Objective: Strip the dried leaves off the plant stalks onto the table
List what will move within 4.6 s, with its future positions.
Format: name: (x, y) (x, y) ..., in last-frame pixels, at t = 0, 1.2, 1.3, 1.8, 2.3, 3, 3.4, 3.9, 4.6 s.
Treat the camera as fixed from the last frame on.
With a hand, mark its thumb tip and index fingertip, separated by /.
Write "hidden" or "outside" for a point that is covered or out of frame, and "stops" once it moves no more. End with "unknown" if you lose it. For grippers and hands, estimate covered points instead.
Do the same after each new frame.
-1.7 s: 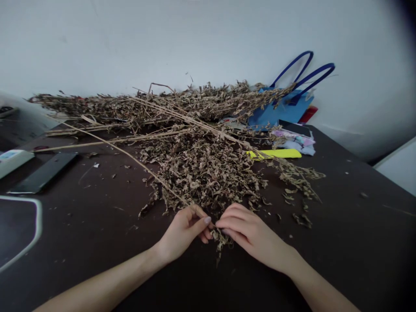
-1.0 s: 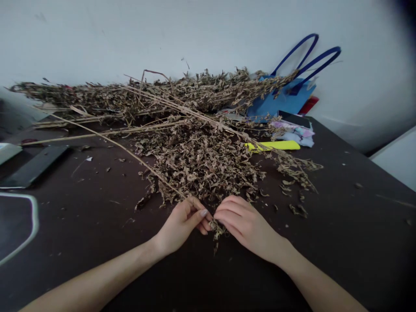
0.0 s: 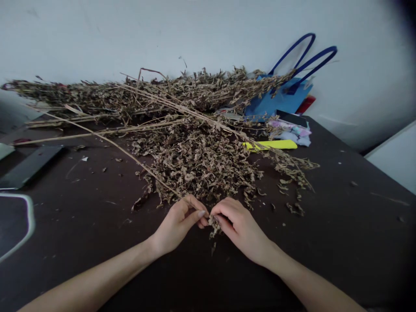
long thin dried stalk: (140, 163) (139, 163) (139, 163) (136, 173) (140, 163) (138, 169) (138, 173) stops
left hand: (208, 209)/(205, 214) (203, 203)/(199, 203) (202, 203)/(199, 203) (202, 204)/(199, 204) (201, 201)/(198, 200) (203, 204)/(202, 208) (203, 205)/(201, 207) (205, 205)/(205, 210) (203, 205)/(204, 210)
right hand: (219, 216)/(213, 221) (230, 210)/(220, 208) (232, 210)/(221, 207) (230, 218)/(224, 215) (223, 219)/(218, 218) (220, 219)/(214, 221) (220, 218)/(215, 224) (221, 219)/(216, 224) (226, 216)/(213, 214)

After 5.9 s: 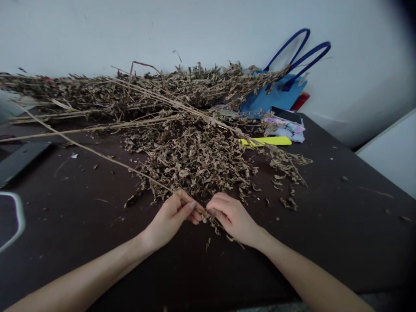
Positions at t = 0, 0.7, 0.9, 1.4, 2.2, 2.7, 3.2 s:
long thin dried stalk: (132, 169) (131, 171) (131, 171) (131, 171) (131, 171) (133, 176) (136, 177)
left hand: (198, 202)/(199, 207) (196, 201)/(194, 205) (197, 202)/(196, 205) (202, 207)/(200, 212) (200, 205)/(199, 207) (204, 209)/(202, 216) (214, 223)/(212, 229)

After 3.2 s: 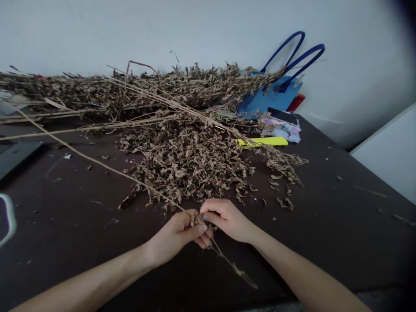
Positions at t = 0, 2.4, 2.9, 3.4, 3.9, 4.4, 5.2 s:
long thin dried stalk: (130, 178) (133, 161) (134, 162) (134, 163) (129, 160) (113, 150) (117, 156)
left hand: (210, 224)/(208, 230) (197, 203)/(196, 210) (196, 202)/(196, 210) (195, 201)/(196, 209) (195, 202)/(196, 209) (191, 196)/(190, 205) (188, 195)/(187, 203)

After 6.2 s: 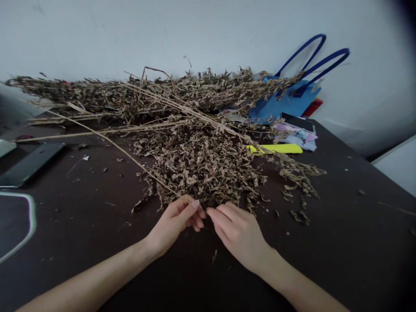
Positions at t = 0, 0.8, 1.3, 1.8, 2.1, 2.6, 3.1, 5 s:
long thin dried stalk: (136, 162) (135, 162) (139, 168) (138, 164) (142, 158) (140, 167) (133, 177) hidden
left hand: (200, 202)/(201, 212) (200, 203)/(202, 213) (205, 211)/(205, 222) (203, 206)/(203, 217) (212, 220)/(211, 232) (216, 227)/(216, 240) (229, 258)/(229, 266) (221, 239)/(220, 237)
right hand: (216, 217)/(208, 215) (218, 221)/(206, 218) (217, 220)/(213, 231) (217, 219)/(205, 220) (228, 205)/(217, 205) (220, 217)/(209, 210) (173, 229)/(165, 201) (353, 198)/(347, 182)

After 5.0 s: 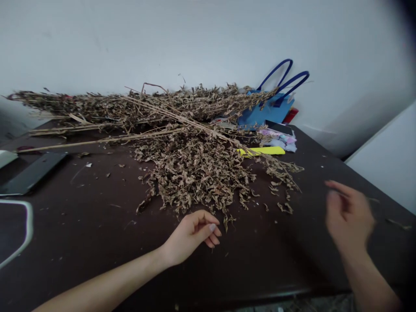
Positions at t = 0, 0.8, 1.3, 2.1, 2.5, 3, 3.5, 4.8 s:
slender dried leafy stalk: hidden (214, 128) (213, 132) (218, 113) (200, 150) (155, 172) (140, 166) (125, 157)
thick pale dried leafy stalk: (209, 131) (207, 124) (187, 148) (187, 145) (187, 145) (194, 155) (198, 155) (198, 155)
left hand: (218, 224)/(217, 225) (211, 214)/(212, 218) (211, 213)/(212, 217) (209, 212)/(210, 215) (189, 187)/(189, 180) (164, 168)/(173, 166) (151, 162)/(158, 162) (121, 155)/(126, 155)
right hand: (318, 184)/(312, 172) (227, 133)/(224, 132) (223, 137)/(219, 137) (228, 118)/(224, 120) (217, 142)/(212, 143) (212, 168)/(205, 161) (249, 162)/(247, 154) (262, 161)/(270, 145)

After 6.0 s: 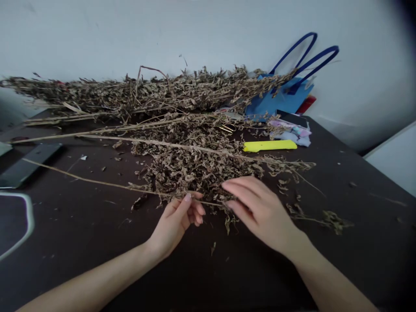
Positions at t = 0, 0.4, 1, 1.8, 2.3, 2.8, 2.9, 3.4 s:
slender dried leafy stalk: (185, 198) (195, 201) (203, 175) (192, 177) (192, 178) (190, 182) stops
left hand: (192, 195)/(203, 197) (199, 201)/(208, 201) (183, 183)/(187, 188) (175, 177)/(175, 176) (181, 180)/(183, 180) (183, 182)/(185, 183) stops
right hand: (234, 200)/(225, 186) (220, 204)/(217, 204) (235, 186)/(230, 186) (233, 187)/(227, 190) (232, 188)/(226, 190) (231, 190)/(224, 192) (231, 190)/(224, 192) (230, 191)/(225, 196)

